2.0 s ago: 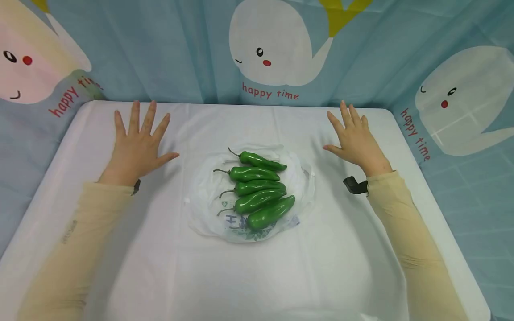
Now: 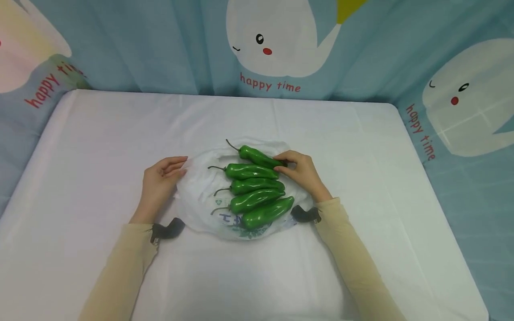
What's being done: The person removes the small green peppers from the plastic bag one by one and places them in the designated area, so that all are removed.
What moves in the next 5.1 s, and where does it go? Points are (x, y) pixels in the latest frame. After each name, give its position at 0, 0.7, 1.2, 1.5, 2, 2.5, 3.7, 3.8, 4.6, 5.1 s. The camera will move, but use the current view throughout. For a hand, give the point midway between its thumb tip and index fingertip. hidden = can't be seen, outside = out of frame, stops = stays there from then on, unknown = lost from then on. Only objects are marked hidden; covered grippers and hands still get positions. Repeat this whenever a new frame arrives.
green pepper: (259, 157) (265, 147) (284, 132) (297, 127) (313, 133) (311, 136) (307, 137) stops
right hand: (269, 165) (277, 157) (293, 147) (304, 142) (314, 142) (313, 144) (312, 144) (312, 144) (317, 140) (306, 150)

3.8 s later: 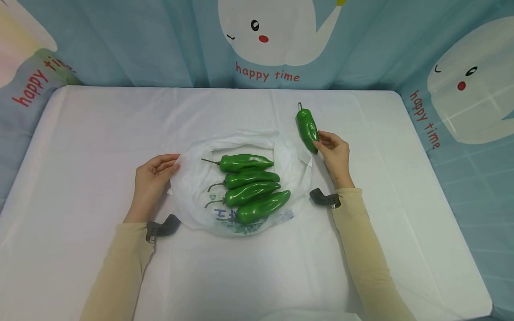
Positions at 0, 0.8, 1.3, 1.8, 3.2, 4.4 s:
right hand: (312, 136) (318, 132) (306, 143) (277, 197) (270, 211) (279, 200)

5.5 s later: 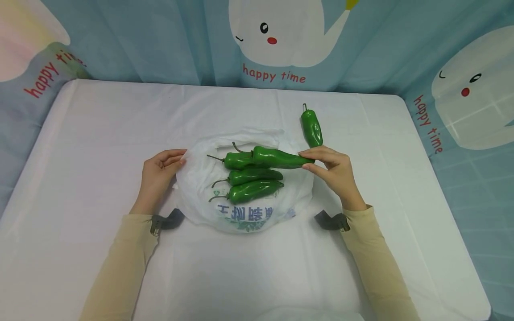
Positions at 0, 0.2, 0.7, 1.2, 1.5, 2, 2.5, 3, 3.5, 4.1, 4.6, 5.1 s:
green pepper: (280, 159) (283, 150) (289, 134) (304, 122) (314, 118) (333, 117) (338, 125) (329, 127) (328, 125) (323, 125) stops
right hand: (299, 162) (301, 155) (307, 140) (320, 131) (328, 129) (344, 129) (345, 134) (337, 137) (334, 137) (326, 140) stops

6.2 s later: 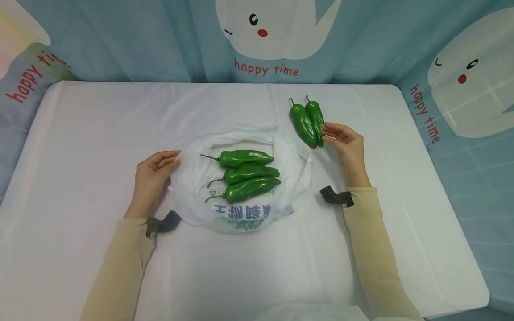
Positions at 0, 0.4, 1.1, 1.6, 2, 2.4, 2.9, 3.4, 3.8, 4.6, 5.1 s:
green pepper: (251, 189) (251, 189) (251, 189) (251, 189) (250, 190) (249, 191) (249, 193) (246, 197) (242, 200) (233, 207) (233, 201)
right hand: (320, 129) (304, 139) (282, 159) (267, 178) (263, 183) (262, 186) (260, 189) (257, 197) (252, 204) (236, 212) (240, 204)

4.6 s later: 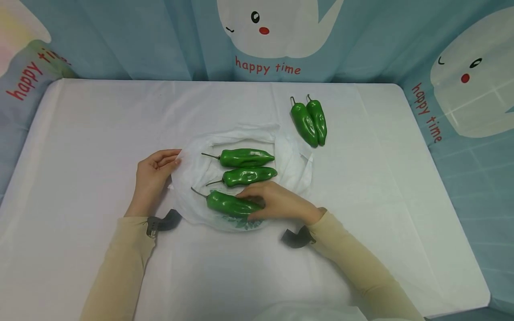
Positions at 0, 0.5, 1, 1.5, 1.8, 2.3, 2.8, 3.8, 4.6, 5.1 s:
green pepper: (234, 206) (234, 200) (240, 190) (250, 176) (262, 161) (269, 154) (279, 144) (302, 127) (329, 119) (339, 123)
right hand: (236, 211) (241, 203) (251, 192) (262, 178) (271, 165) (279, 157) (291, 148) (312, 134) (336, 125) (343, 126)

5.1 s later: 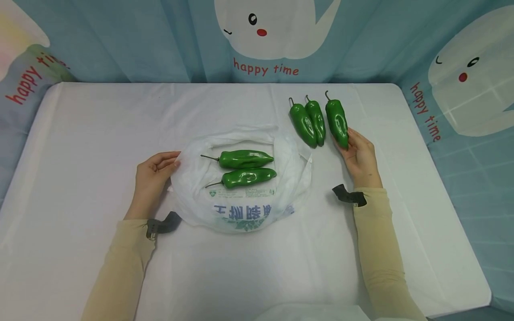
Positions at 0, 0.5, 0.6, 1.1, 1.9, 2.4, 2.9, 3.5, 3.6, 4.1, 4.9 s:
green pepper: (337, 123) (335, 127) (335, 127) (334, 127) (338, 126) (339, 127) (331, 123) (327, 122) stops
right hand: (341, 127) (340, 129) (339, 129) (339, 130) (344, 134) (346, 139) (337, 135) (331, 134) (330, 135) (328, 135) (333, 134)

